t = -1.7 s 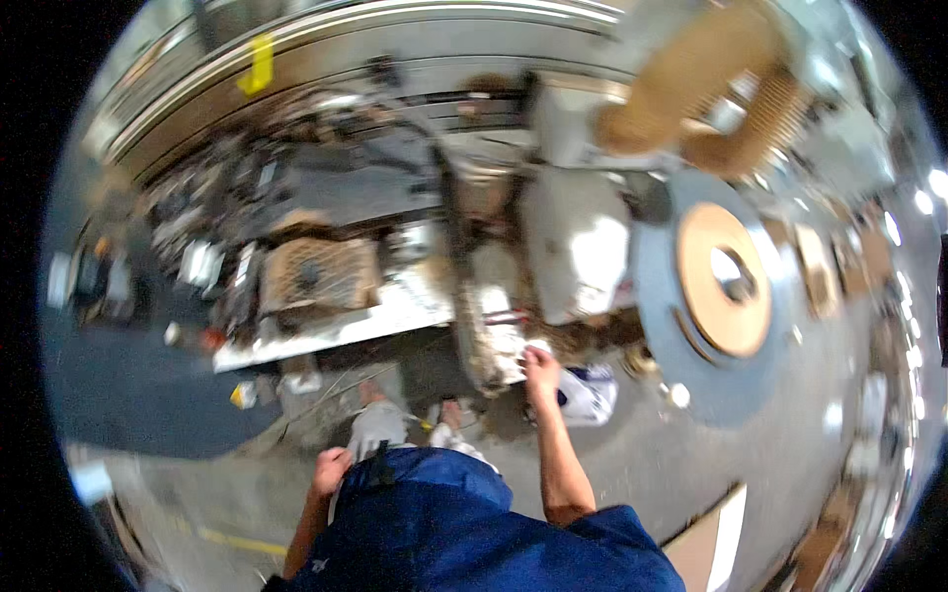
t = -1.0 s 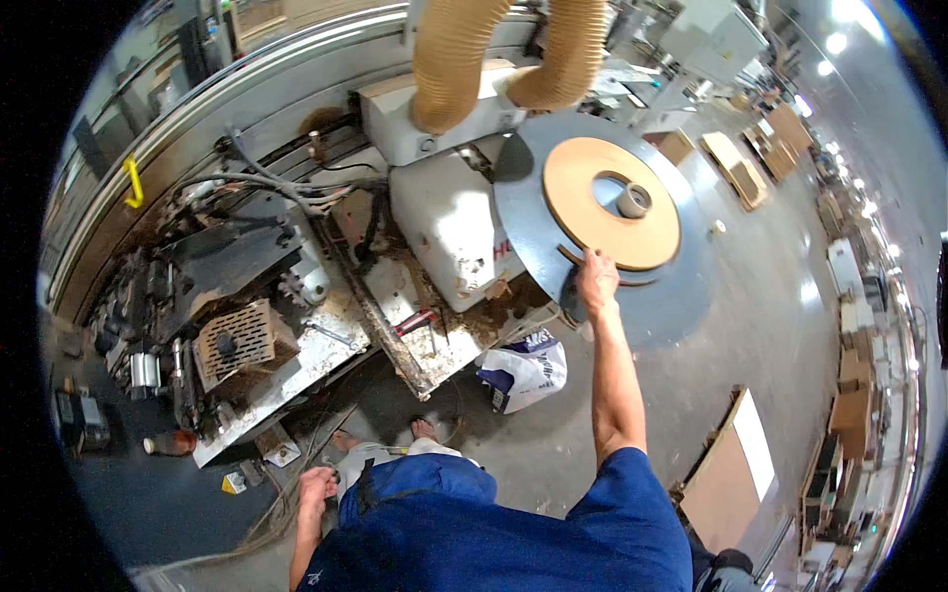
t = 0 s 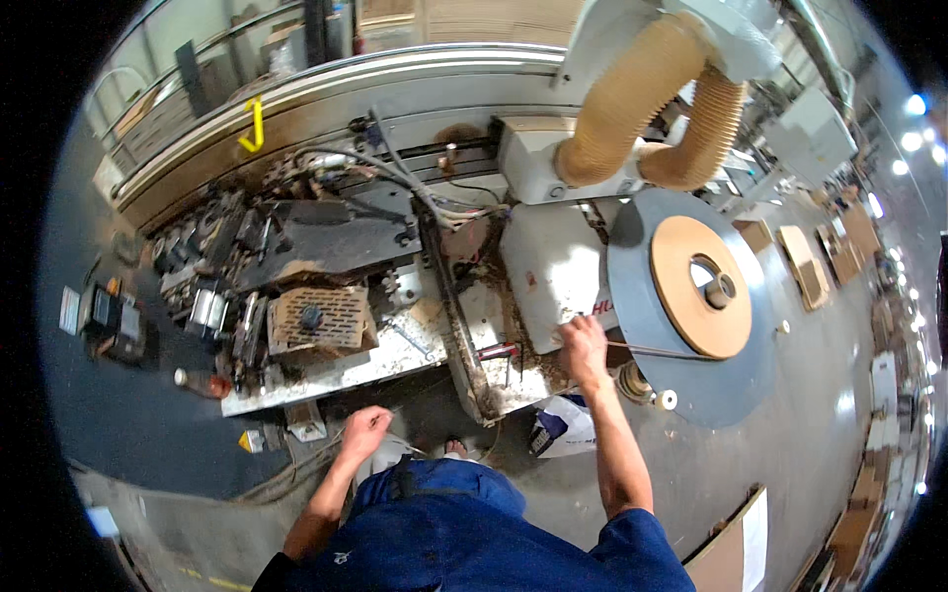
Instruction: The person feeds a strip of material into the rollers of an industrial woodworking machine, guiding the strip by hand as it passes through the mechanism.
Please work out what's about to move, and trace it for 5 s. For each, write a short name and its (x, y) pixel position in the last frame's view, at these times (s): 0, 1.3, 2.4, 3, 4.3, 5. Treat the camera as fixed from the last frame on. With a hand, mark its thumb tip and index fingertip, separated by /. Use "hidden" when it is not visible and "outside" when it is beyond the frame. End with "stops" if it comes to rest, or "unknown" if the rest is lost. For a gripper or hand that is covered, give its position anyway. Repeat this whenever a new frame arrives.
brown edge banding strip: (630, 348) (425, 261) (381, 232) (338, 237) (358, 241) (325, 247)
tan roll of edge banding: (701, 286) (680, 268) (673, 247) (650, 252) (656, 249) (697, 284)
left hand: (388, 417)/(389, 418) (371, 256)/(370, 255) (324, 244)/(329, 243) (300, 247)/(307, 239) (348, 247)/(341, 250) (291, 258)/(283, 263)
right hand: (569, 342)/(564, 336) (471, 279)/(467, 271) (479, 261)/(482, 241) (370, 237)/(368, 232) (367, 242)/(370, 239) (359, 246)/(361, 240)

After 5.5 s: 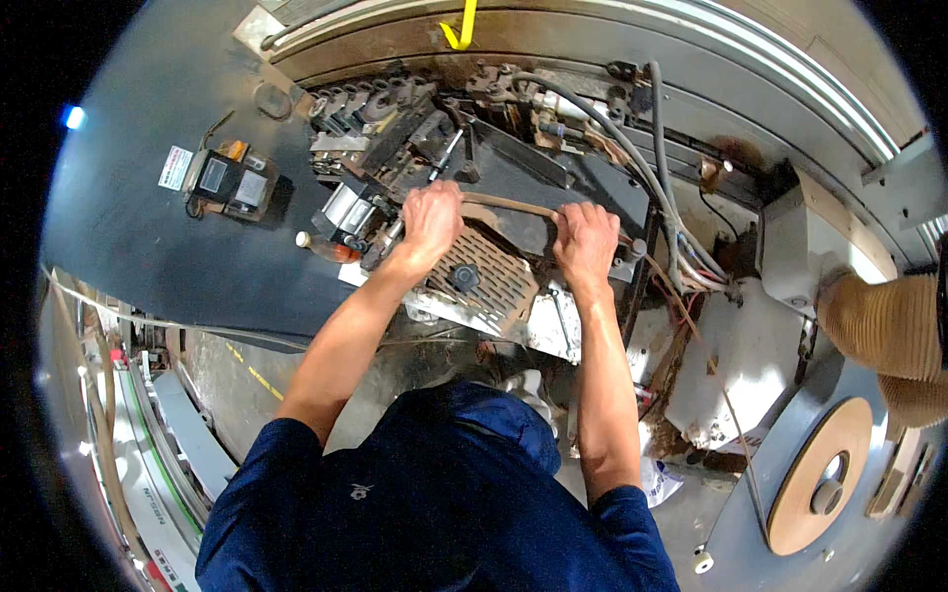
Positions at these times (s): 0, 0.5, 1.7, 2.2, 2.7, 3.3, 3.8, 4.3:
brown edge banding strip: (511, 204) (513, 204) (534, 200) (550, 188) (545, 172) (549, 168) (541, 166) (537, 165)
left hand: (459, 195)/(450, 197) (463, 195)/(453, 198) (401, 207)/(395, 212) (500, 300)/(488, 301) (474, 312)/(464, 313) (444, 283)/(440, 288) (449, 182)/(438, 185) (455, 178)/(442, 182)
right hand: (559, 215)/(564, 214) (563, 217)/(566, 211) (572, 231)/(568, 221) (585, 215)/(591, 216) (577, 190)/(593, 180) (571, 184)/(589, 177) (559, 178)/(576, 170) (556, 177)/(574, 175)

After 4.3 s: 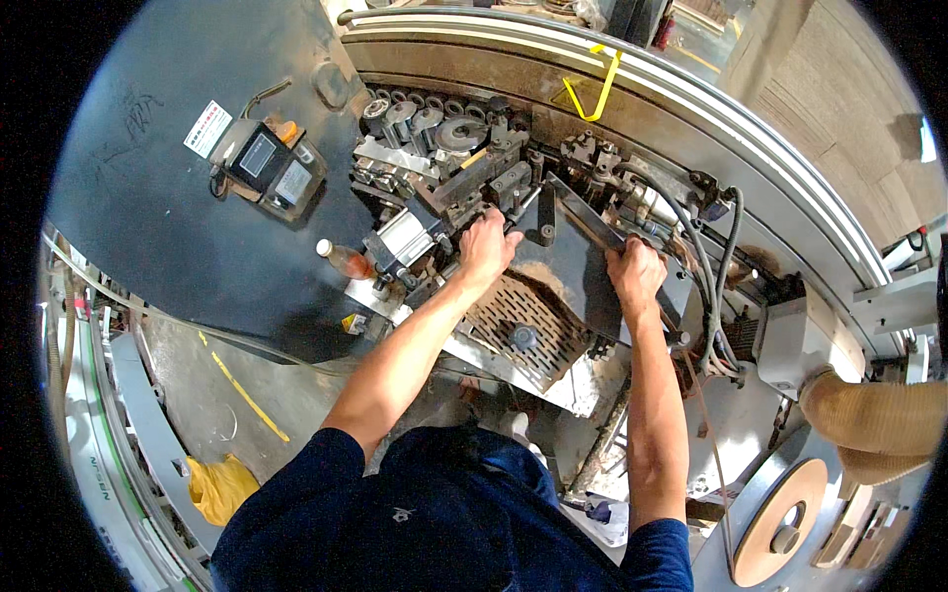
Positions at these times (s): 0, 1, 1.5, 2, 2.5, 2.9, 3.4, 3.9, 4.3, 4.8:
brown edge banding strip: (595, 237) (593, 237) (589, 230) (584, 224) (592, 226) (604, 231) (612, 232) (620, 234) (627, 232) (647, 232)
metal lever with black handle: (517, 212) (524, 203) (524, 205) (527, 202) (529, 204) (527, 209) (537, 197) hidden hidden hidden
left hand: (514, 230)/(499, 229) (525, 219)/(506, 217) (527, 220)/(507, 219) (528, 224)/(513, 219) (535, 226)/(519, 223) (531, 230)/(517, 220) (537, 230)/(531, 218) (539, 208)/(531, 210) (523, 199)/(504, 190) (526, 176)/(521, 186)
right hand: (611, 252)/(626, 254) (614, 251)/(623, 250) (612, 246)/(617, 242) (594, 234)/(613, 229) (596, 231)/(621, 235) (599, 234)/(629, 238) (616, 226)/(647, 222) (592, 217)/(634, 203) (592, 211)/(628, 188) (599, 205)/(639, 170)

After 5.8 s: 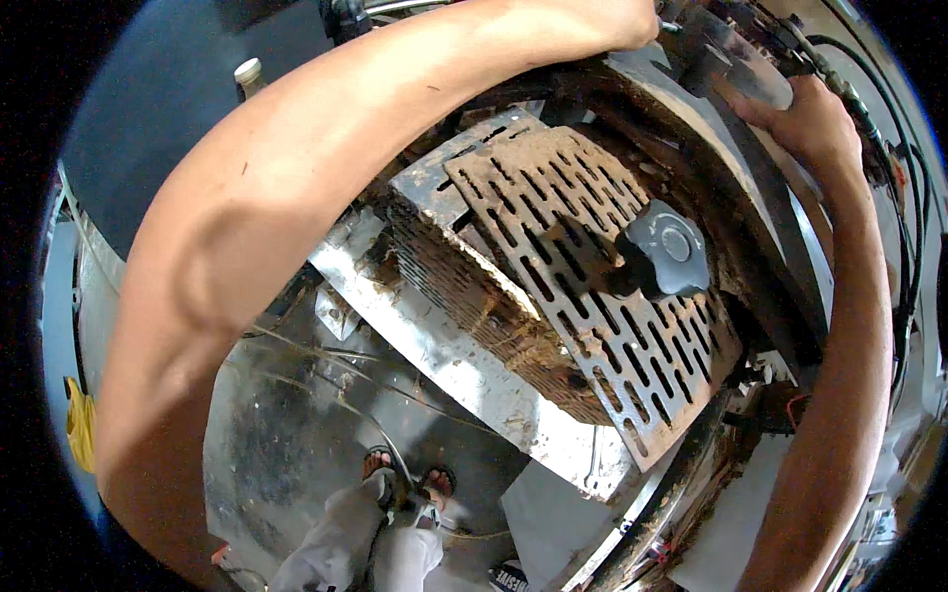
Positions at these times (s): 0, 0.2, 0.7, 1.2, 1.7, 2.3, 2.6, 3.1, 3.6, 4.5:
brown edge banding strip: (792, 178) (803, 189) (801, 188) (797, 181) (798, 179) (790, 171) (787, 180) (773, 170) (720, 111) (708, 125)
metal lever with black handle: hidden hidden hidden hidden hidden hidden (661, 28) (658, 29) (643, 37) (626, 53)
left hand: (623, 11)/(606, 0) (627, 10)/(617, 1) (634, 25)/(615, 7) (649, 27)/(619, 10) (636, 18)/(620, 12) (651, 23)/(622, 20) (651, 34)/(619, 34) (657, 37)/(621, 43) (629, 53)/(605, 53) (595, 77)/(584, 57)
right hand: (743, 109)/(790, 100) (746, 104)/(793, 100) (744, 111)/(795, 89) (743, 110)/(792, 91) (745, 111)/(792, 94) (741, 112)/(789, 98) (739, 113)/(787, 107) (742, 116)/(786, 127) (736, 125)/(774, 138) (717, 139)/(750, 151)

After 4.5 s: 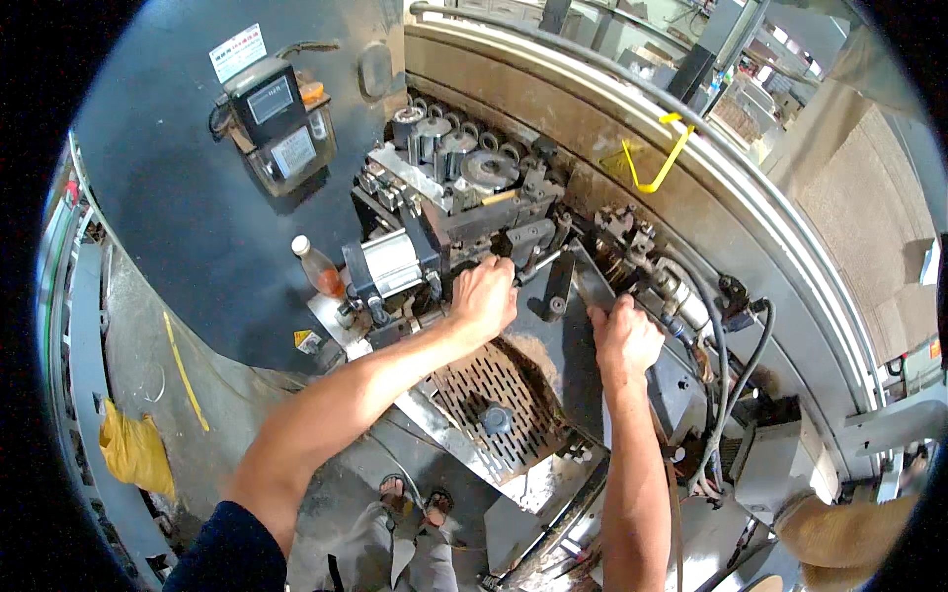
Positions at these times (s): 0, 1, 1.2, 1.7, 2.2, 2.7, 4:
brown edge banding strip: (590, 300) (653, 417) (652, 415) (636, 410) (629, 393) (649, 419) (654, 416)
left hand: (509, 292)/(503, 280) (520, 298)/(509, 307) (519, 296)/(507, 307) (499, 286)/(491, 278) (497, 272)/(481, 266) (506, 289)/(503, 294) (501, 330)/(499, 315)
right hand: (594, 310)/(620, 314) (594, 315)/(618, 320) (592, 318)/(616, 325) (593, 310)/(599, 317) (591, 301)/(593, 304) (585, 312)/(608, 323) (596, 320)/(620, 326)

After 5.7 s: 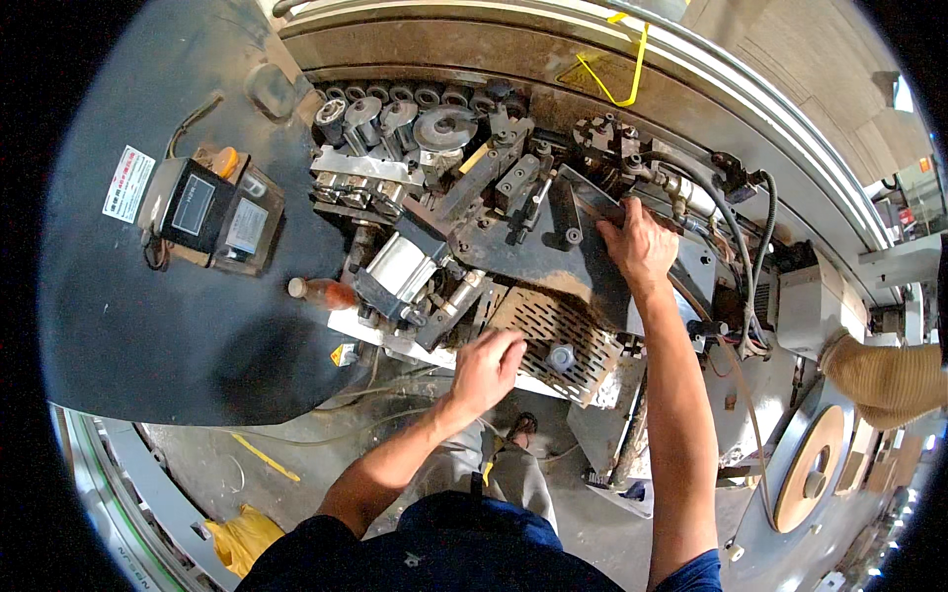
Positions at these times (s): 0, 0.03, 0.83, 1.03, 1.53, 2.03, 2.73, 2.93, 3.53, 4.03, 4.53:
brown edge banding strip: (690, 299) (690, 300) (687, 248) (686, 233) (703, 228) (706, 229) (602, 204) (659, 266) stops
left hand: (521, 343)/(520, 335) (521, 335)/(519, 326) (517, 239)/(503, 227) (473, 372)/(471, 357) (519, 450)/(517, 450) (525, 448)/(522, 444) (532, 242)/(514, 228) (526, 238)/(514, 240) stops
right hand: (602, 220)/(628, 211) (605, 221)/(628, 209) (615, 207)/(641, 181) (611, 203)/(645, 166) (624, 195)/(643, 165) (628, 189)/(641, 162) (589, 216)/(593, 198) (556, 229)/(549, 206) (544, 233)/(540, 210) stops

